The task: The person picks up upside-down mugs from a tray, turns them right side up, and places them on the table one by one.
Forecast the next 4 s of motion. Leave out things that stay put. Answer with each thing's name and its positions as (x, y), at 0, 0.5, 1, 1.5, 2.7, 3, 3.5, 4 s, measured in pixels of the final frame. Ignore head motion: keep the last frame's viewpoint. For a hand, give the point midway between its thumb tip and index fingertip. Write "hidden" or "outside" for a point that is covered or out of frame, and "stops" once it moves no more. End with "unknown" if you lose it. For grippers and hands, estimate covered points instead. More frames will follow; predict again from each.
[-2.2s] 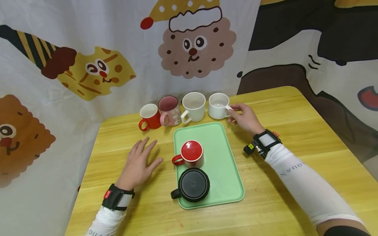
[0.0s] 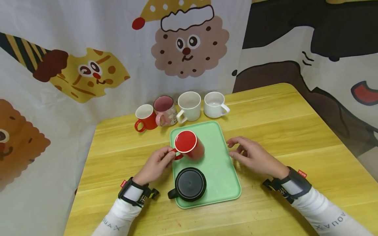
tall red mug with white inside: (189, 145) (189, 124) (190, 114) (191, 114) (215, 104) (232, 93) (245, 82) (244, 88)
left hand: (177, 157) (176, 140) (177, 134) (179, 135) (175, 139) (170, 138) (162, 140) (157, 145)
right hand: (231, 149) (221, 144) (196, 134) (192, 137) (223, 126) (239, 115) (252, 100) (253, 99)

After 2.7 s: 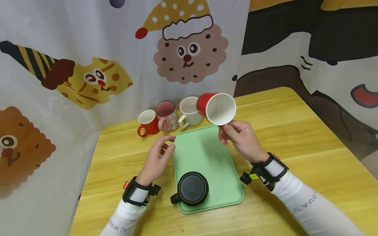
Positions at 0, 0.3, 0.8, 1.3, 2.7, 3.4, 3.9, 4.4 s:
tall red mug with white inside: (216, 108) (231, 97) (244, 86) (244, 92) (238, 103) stops
left hand: (177, 142) (172, 142) (164, 144) (159, 149) unknown
right hand: (223, 129) (238, 119) (252, 104) (253, 103) (249, 108) (249, 107) (260, 103) (253, 121)

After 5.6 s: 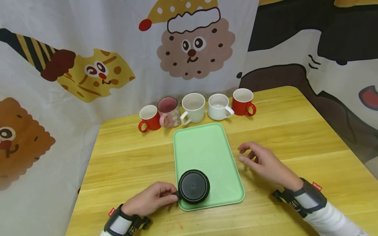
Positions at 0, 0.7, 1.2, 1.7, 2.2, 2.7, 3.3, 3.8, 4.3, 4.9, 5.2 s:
black mug: (194, 186) (189, 164) (191, 137) (198, 130) (201, 129) (202, 129) (213, 122) (248, 95) (270, 77) (272, 82) (270, 87)
left hand: (179, 202) (174, 181) (179, 159) (186, 153) (190, 152) (197, 150) (196, 150) (173, 144) (162, 145) (153, 151) (153, 153)
right hand: (241, 155) (238, 158) (220, 157) (201, 150) (202, 152) (203, 154) (221, 149) (253, 121) (275, 101) (281, 96) (280, 99)

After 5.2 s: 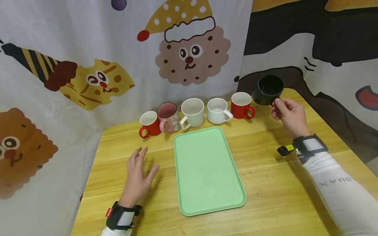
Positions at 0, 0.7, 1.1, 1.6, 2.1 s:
black mug: (268, 90) (263, 98) (262, 101) stops
right hand: (277, 102) (273, 107) stops

